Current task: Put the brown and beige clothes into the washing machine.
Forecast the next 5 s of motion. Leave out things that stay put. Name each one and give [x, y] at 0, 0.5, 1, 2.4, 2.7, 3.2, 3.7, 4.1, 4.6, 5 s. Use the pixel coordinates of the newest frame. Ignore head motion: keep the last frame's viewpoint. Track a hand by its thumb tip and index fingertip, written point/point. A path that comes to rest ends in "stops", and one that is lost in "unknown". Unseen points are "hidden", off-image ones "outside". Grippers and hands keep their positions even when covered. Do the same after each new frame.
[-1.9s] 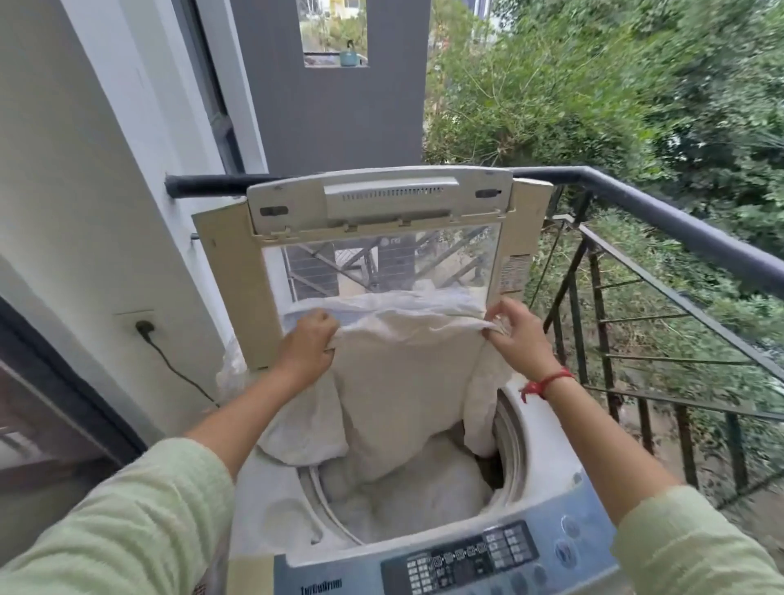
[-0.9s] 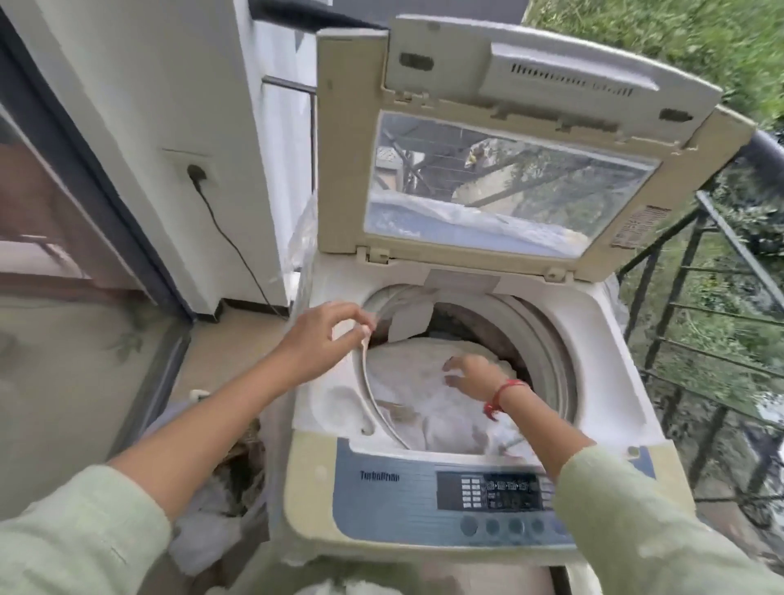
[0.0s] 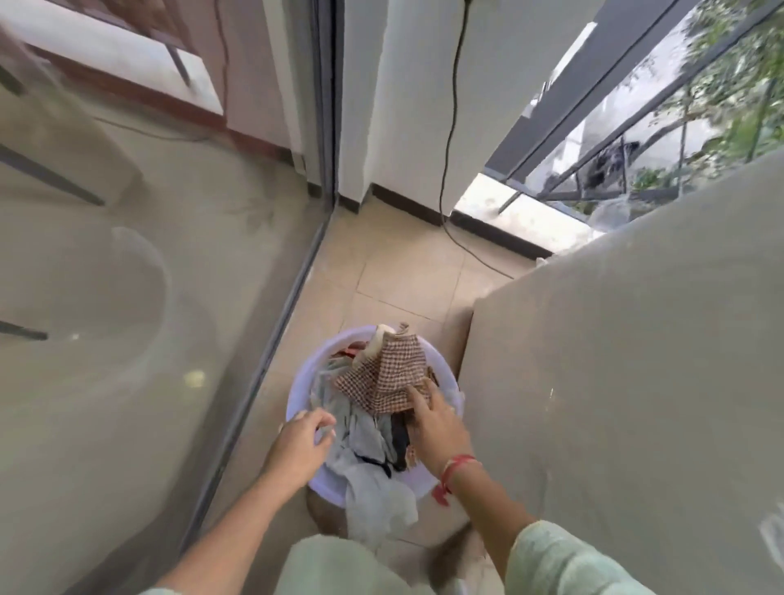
brown checked cloth: [390, 374] [390, 389] [434, 410] hidden hidden hidden hidden outside hidden hidden
beige cloth: [374, 343] [374, 343] [419, 367] hidden hidden outside outside outside hidden hidden
left hand: [329, 433]/[334, 427] [338, 396]/[337, 388] [410, 363]/[395, 385] unknown
right hand: [419, 420]/[410, 382] [426, 384]/[418, 376] [475, 406]/[472, 402] unknown

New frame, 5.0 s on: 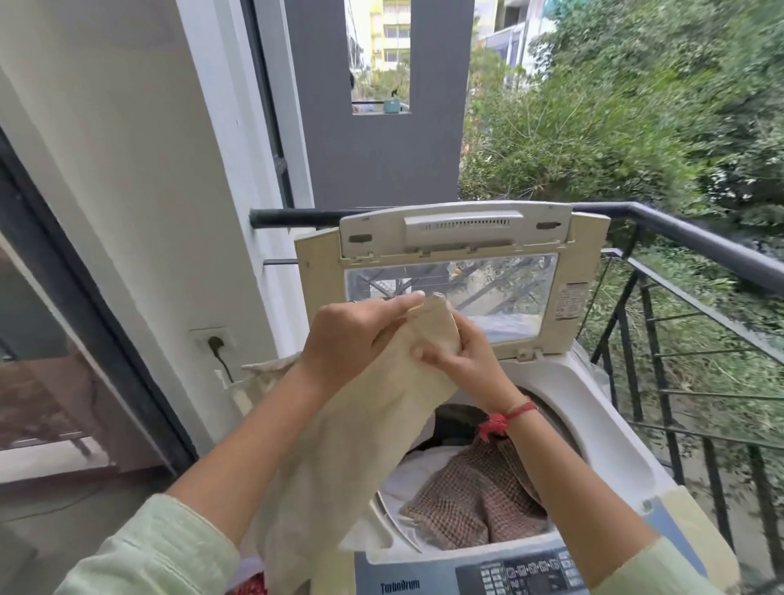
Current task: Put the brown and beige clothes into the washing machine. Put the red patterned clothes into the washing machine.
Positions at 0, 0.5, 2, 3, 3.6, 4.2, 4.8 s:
beige cloth: [349, 442] [395, 379] [457, 492] [464, 495] [456, 494] stops
red leaf-patterned cloth: [251, 585] [251, 585] [251, 585] [251, 585] [251, 585] [251, 585] outside
left hand: [406, 312]/[418, 291] [360, 231]/[376, 219] [406, 509]/[400, 487] [458, 466]/[446, 459] outside outside outside
right hand: [409, 347]/[413, 330] [503, 375]/[497, 370] [521, 530]/[533, 526] [488, 458]/[479, 433] outside outside outside

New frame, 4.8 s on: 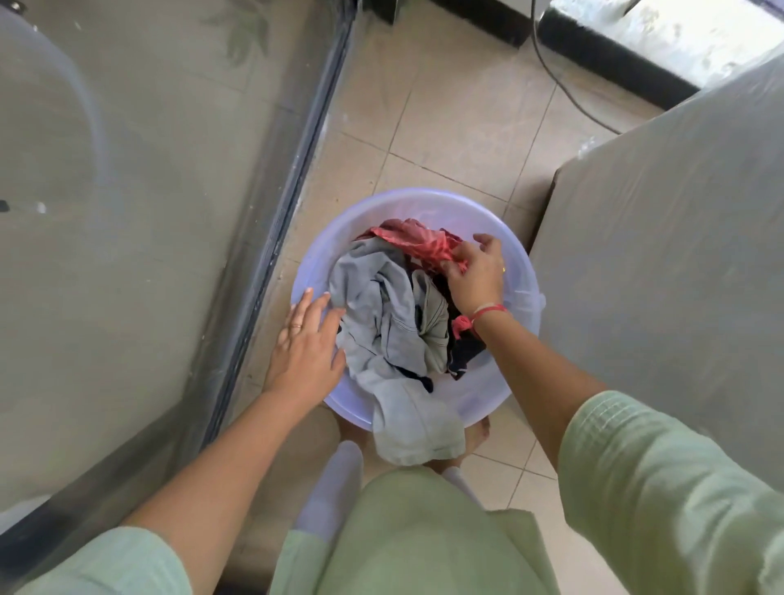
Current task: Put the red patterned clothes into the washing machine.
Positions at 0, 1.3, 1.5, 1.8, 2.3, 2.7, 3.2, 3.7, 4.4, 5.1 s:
left hand: [338, 351]/[336, 310] [642, 474]/[598, 171] unknown

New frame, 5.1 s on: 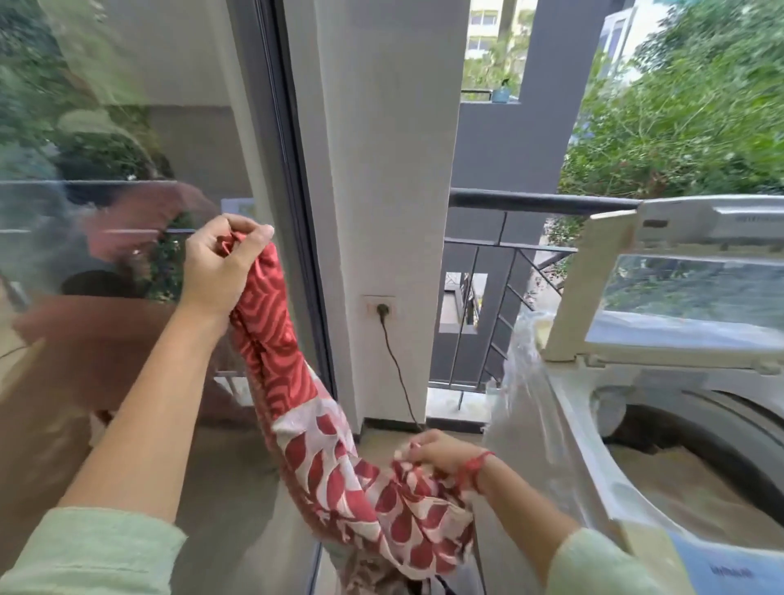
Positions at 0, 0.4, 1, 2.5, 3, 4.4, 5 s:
red leaf-patterned cloth: [337, 472] [394, 438] [630, 330] [551, 451] [695, 357] [658, 459] outside
left hand: [275, 231]/[265, 235] [264, 385]/[266, 345] [506, 177]/[498, 182] [527, 540]/[464, 471] [516, 395]/[517, 392] [515, 480]/[490, 453] [668, 291]/[662, 289]
right hand: [406, 444]/[406, 457] [586, 250]/[573, 255] outside [583, 416]/[569, 412] outside/[779, 285] [592, 413]/[578, 404] outside

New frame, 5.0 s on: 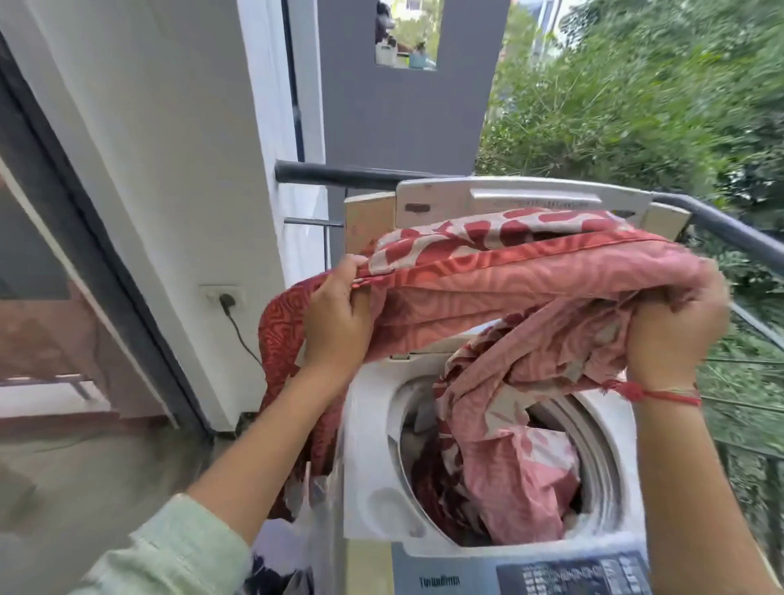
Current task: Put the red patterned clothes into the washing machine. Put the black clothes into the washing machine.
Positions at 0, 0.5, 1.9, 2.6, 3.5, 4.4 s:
red leaf-patterned cloth: [502, 319] [397, 443] [510, 443] [483, 481] [483, 475] [489, 463]
left hand: [380, 288]/[383, 284] [296, 435]/[288, 382] [481, 452]/[480, 420] [456, 528]/[427, 451] [441, 489]/[437, 441] [476, 479]/[464, 438]
right hand: [665, 286]/[655, 282] [419, 429]/[431, 374] [544, 452]/[524, 432] [517, 515]/[525, 501] [506, 487]/[474, 438] [482, 478]/[469, 452]

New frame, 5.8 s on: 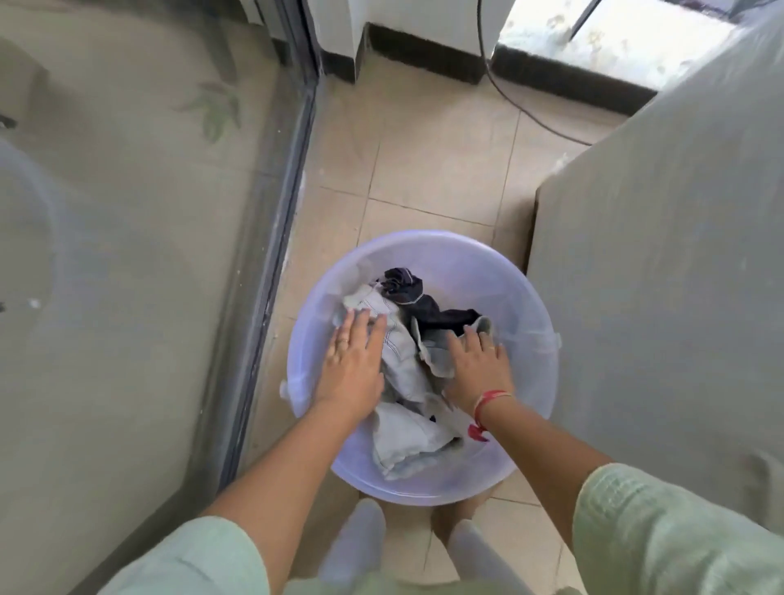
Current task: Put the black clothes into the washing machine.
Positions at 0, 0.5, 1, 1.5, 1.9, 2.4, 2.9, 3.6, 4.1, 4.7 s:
black shirt with white stitching: [426, 307] [423, 294] [666, 322] hidden hidden hidden hidden hidden hidden hidden
left hand: [371, 362]/[380, 305] [363, 342]/[383, 320] [418, 361]/[392, 256] unknown
right hand: [447, 372]/[450, 328] [449, 294]/[446, 298] [635, 285]/[603, 278] unknown

